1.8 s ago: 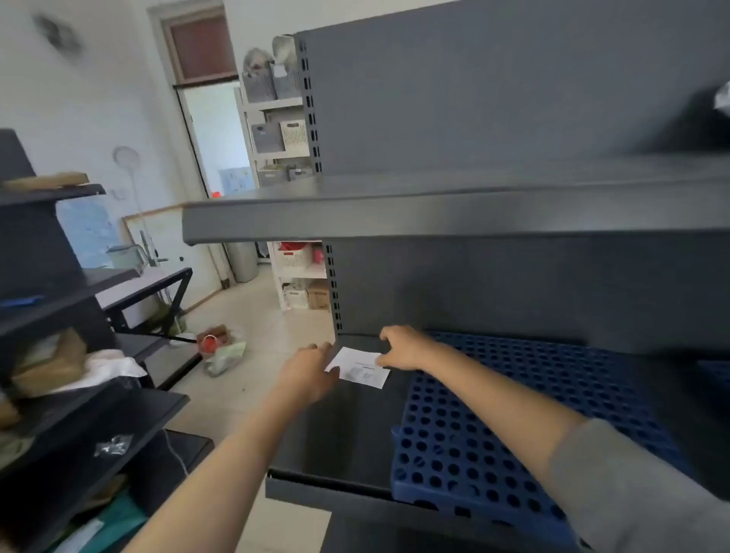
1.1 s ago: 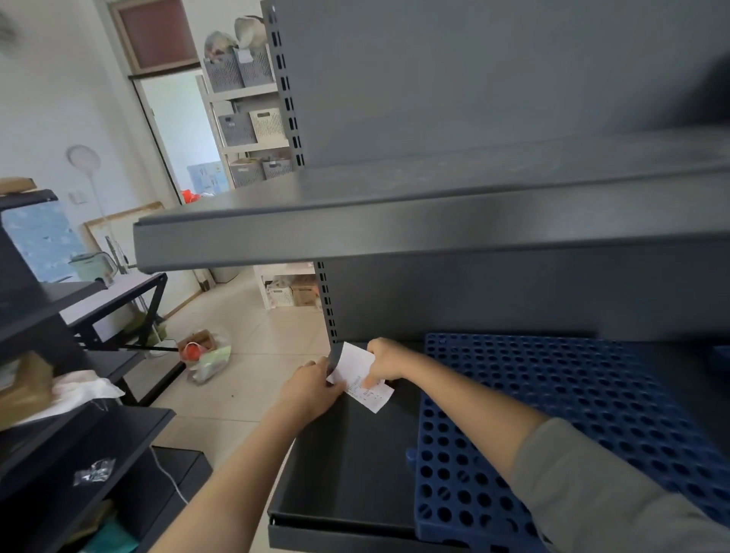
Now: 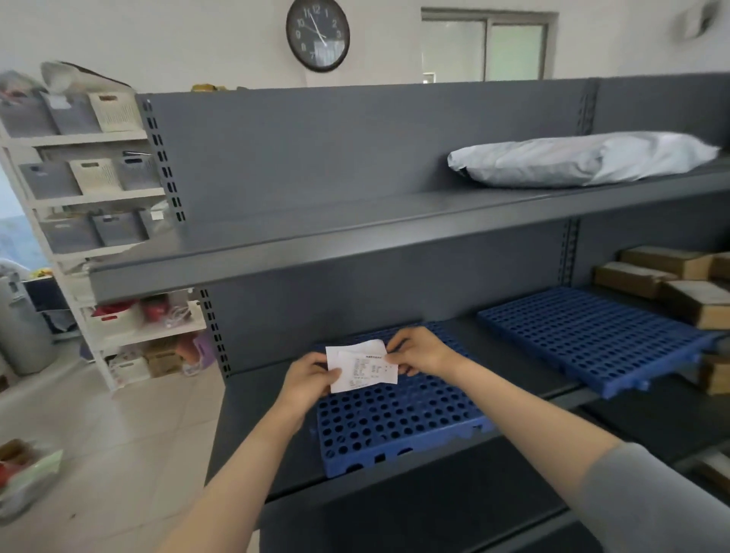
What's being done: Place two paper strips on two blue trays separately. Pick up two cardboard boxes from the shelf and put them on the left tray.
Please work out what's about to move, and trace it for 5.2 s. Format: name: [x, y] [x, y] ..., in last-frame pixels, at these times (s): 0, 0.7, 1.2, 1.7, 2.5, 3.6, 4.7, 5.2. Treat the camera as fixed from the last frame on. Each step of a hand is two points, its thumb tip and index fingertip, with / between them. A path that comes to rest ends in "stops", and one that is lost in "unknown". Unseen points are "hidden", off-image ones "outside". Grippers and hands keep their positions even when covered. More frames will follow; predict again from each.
white paper strip: [360, 364] [431, 410] [413, 413] [418, 400] stops
white paper strip: [362, 367] [434, 410] [415, 405] [438, 352] [660, 313] [639, 342] stops
left hand: [339, 372]/[338, 367] [406, 413]/[403, 404] [386, 406]/[378, 399] [415, 339]/[407, 334] [624, 314]/[627, 310] [671, 291]/[629, 270] outside outside
right hand: [385, 355]/[389, 353] [460, 393]/[463, 395] [437, 387]/[438, 381] [453, 328]/[459, 331] [681, 292]/[677, 294] [691, 287]/[678, 258] outside outside

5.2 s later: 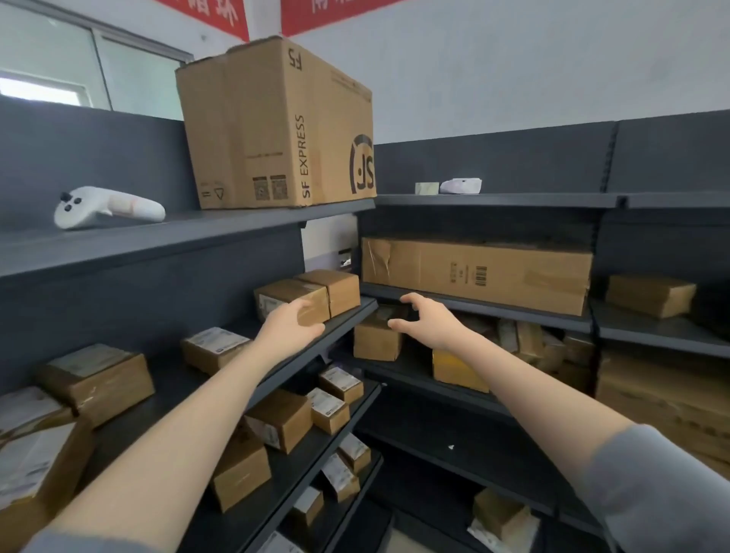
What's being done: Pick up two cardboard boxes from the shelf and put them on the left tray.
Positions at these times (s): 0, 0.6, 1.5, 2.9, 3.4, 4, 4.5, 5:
taped brown cardboard box: [290, 301] [290, 301] [295, 308] [269, 322] outside hidden hidden hidden
taped brown cardboard box: [332, 291] [332, 291] [333, 290] [321, 279] [255, 355] hidden hidden hidden
left hand: [324, 323]/[310, 299] [338, 268]/[327, 259] [318, 278]/[283, 284] [308, 279]/[257, 294] [235, 408]/[69, 534] unknown
right hand: [389, 320]/[399, 295] [361, 269]/[365, 255] [321, 277]/[323, 265] [321, 274]/[299, 257] [251, 356]/[187, 321] unknown

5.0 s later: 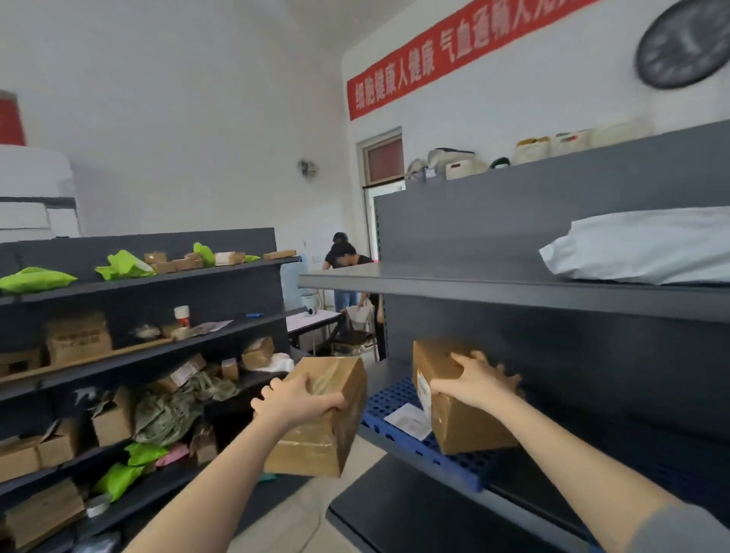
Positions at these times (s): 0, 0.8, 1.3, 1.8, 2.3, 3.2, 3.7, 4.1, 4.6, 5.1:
taped brown cardboard box: [319, 415] [405, 364] [404, 368] [404, 381] stops
taped brown cardboard box: [462, 396] [479, 395] [469, 393] stops
left hand: [351, 398]/[313, 374] [426, 361]/[409, 340] [427, 365]/[411, 346] [427, 340]/[420, 320] [644, 484]/[635, 430] unknown
right hand: [429, 380]/[452, 349] [443, 371]/[482, 356] [438, 363]/[476, 357] [467, 357]/[506, 349] outside unknown

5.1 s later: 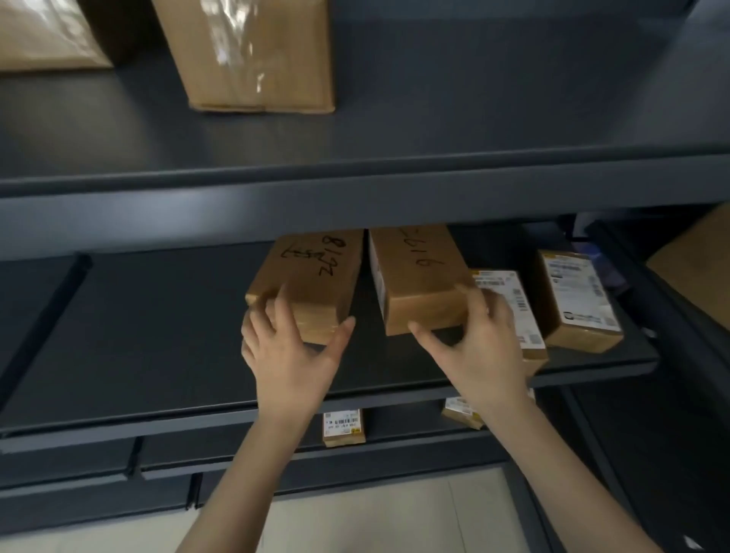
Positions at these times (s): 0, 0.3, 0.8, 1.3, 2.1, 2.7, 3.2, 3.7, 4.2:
cardboard box marked 2618: [308, 282] [308, 270] [306, 286] [255, 476] hidden hidden hidden hidden hidden
cardboard box marked 2616: [419, 275] [411, 263] [413, 278] [452, 424] hidden hidden hidden hidden hidden
left hand: [355, 319]/[287, 287] [354, 294]/[263, 250] [336, 313]/[270, 272] [302, 512]/[167, 480] unknown
right hand: [411, 326]/[456, 284] [371, 293]/[441, 245] [373, 315]/[436, 266] [409, 498]/[486, 384] unknown

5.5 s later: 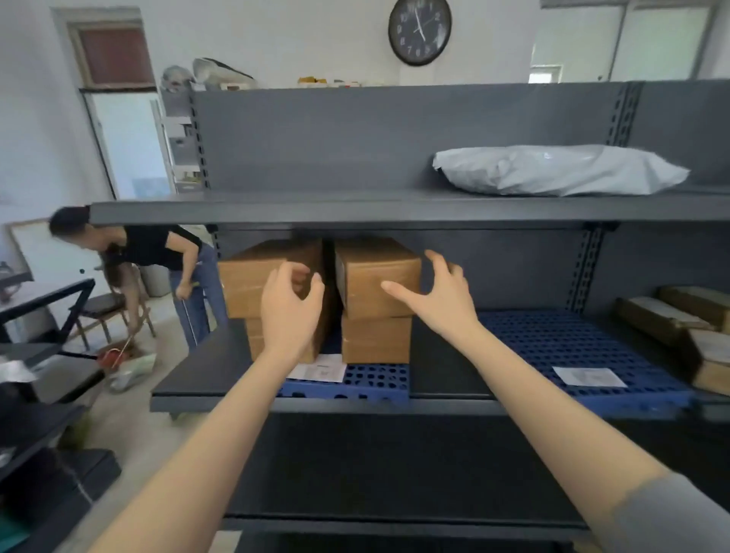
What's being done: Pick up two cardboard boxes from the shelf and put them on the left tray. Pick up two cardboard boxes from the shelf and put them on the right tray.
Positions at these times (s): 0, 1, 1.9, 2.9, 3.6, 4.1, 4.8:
left hand: [315, 273]/[309, 269] outside outside outside outside outside outside
right hand: [385, 280]/[427, 247] outside outside outside outside outside outside

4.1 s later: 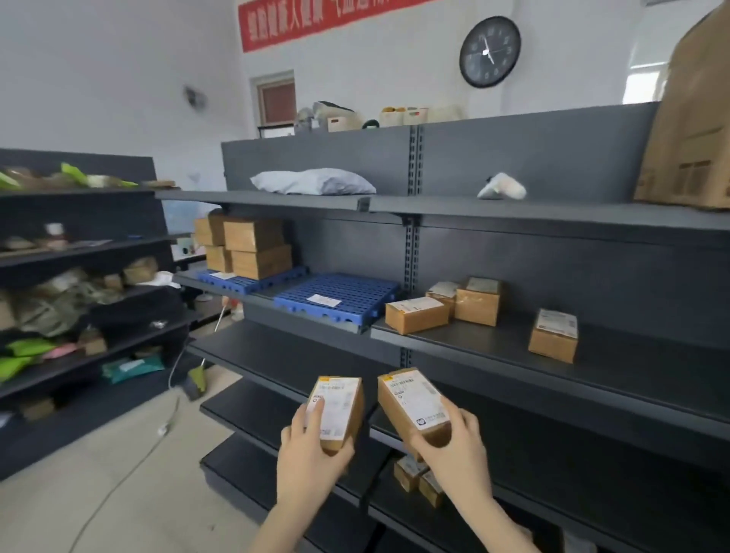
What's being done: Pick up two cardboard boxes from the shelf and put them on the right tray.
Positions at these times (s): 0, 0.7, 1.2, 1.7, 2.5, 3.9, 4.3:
small box with white label: [335, 412] [272, 272] [303, 255] [317, 256] [305, 262] hidden hidden
small box with white label: [414, 407] [335, 264] [353, 259] [349, 267] [339, 263] hidden hidden
left hand: [352, 432]/[317, 390] [284, 288]/[262, 259] [310, 268]/[297, 247] [327, 271]/[321, 252] [370, 268]/[372, 250] outside outside
right hand: [408, 431]/[441, 395] [334, 273]/[359, 255] [349, 265]/[373, 257] [346, 275]/[372, 270] [389, 272]/[422, 262] outside outside

